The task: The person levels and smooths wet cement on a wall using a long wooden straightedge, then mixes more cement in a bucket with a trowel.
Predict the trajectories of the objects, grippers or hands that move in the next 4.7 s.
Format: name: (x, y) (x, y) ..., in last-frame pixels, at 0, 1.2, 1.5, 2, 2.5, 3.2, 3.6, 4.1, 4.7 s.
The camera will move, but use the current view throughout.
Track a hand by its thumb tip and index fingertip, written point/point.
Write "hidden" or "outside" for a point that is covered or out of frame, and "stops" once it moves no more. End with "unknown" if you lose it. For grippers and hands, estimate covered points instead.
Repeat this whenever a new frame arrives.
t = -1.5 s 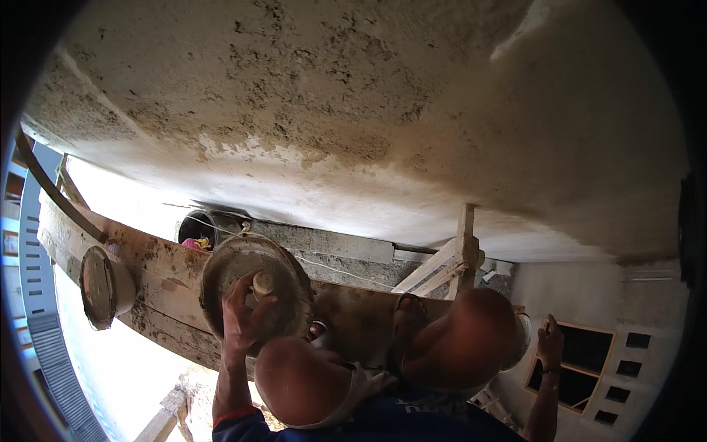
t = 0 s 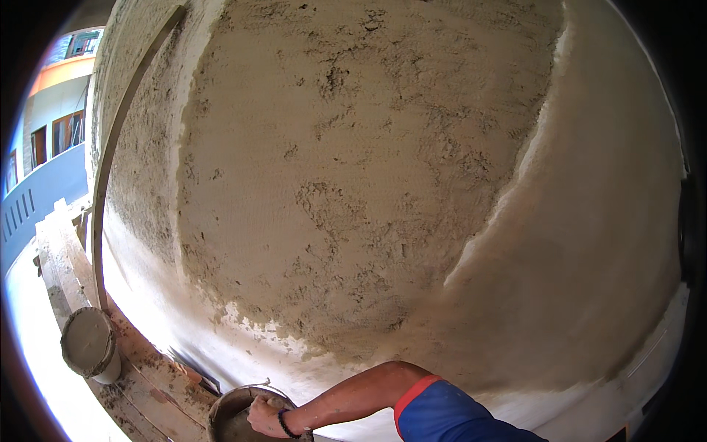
cement mixing bucket with wire handle: (256, 424) (256, 424) (256, 424) (247, 431) stops
trowel with wooden handle: hidden hidden hidden (282, 426) (246, 404) (288, 436) (268, 407) (275, 416) (290, 424)
right hand: (265, 420)/(266, 416) (274, 398)/(275, 396) (275, 419)/(279, 414) (306, 436)/(295, 427) (269, 405)/(263, 400) (302, 439)/(296, 432) (298, 412)/(288, 404) (297, 426)/(301, 424) (319, 426)/(305, 417)

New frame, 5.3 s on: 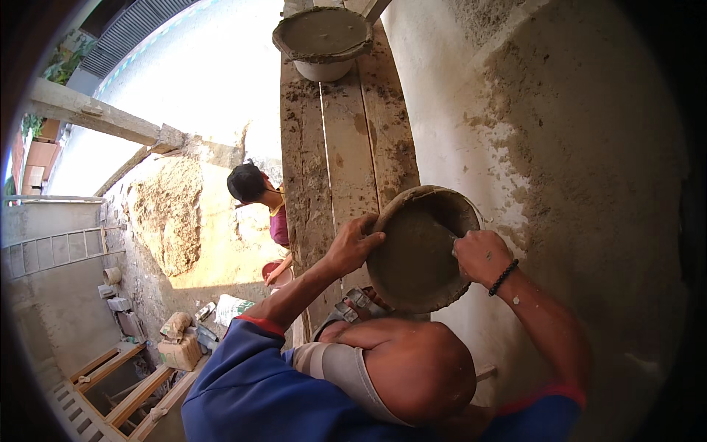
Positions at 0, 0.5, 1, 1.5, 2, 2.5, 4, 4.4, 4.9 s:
cement mixing bucket with wire handle: (424, 250) (427, 249) (422, 248) (421, 249) (417, 249) (416, 247) (407, 253) stops
trowel with wooden handle: (454, 240) (452, 272) (457, 218) (437, 274) (456, 273) (452, 236) (424, 275) (435, 290) (462, 235)
left hand: (383, 236)/(382, 225) (384, 237)/(385, 223) (382, 234)/(381, 222) (380, 235)/(380, 228) (376, 233)/(377, 230) (378, 233)/(379, 226) (391, 212)/(388, 206) (389, 216)/(385, 209) (388, 215)/(380, 217)
right hand: (464, 256)/(466, 258) (460, 291)/(461, 269) (475, 241)/(476, 232) (449, 285)/(453, 276) (472, 299)/(473, 278) (459, 257)/(461, 257) (432, 287)/(435, 288) (444, 312)/(443, 295) (471, 267)/(471, 252)

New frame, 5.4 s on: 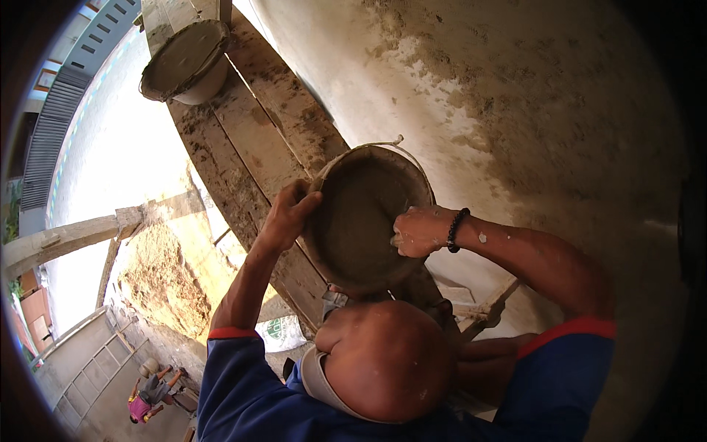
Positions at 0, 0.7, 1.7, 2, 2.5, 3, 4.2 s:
trowel with wooden handle: (393, 232) (414, 203) (384, 232) (390, 173) (388, 197) (396, 250) (403, 254)
left hand: (319, 194)/(315, 199) (320, 194)/(317, 199) (317, 194)/(317, 197) (320, 194)/(319, 196) (316, 205)/(316, 209) (313, 208)/(315, 213) (309, 218)/(312, 221)
right hand: (408, 244)/(413, 239) (445, 232)/(436, 211) (409, 246)/(412, 239) (438, 204)/(440, 197) (409, 226)/(411, 222) (409, 271)/(404, 252) (419, 271)/(414, 258)

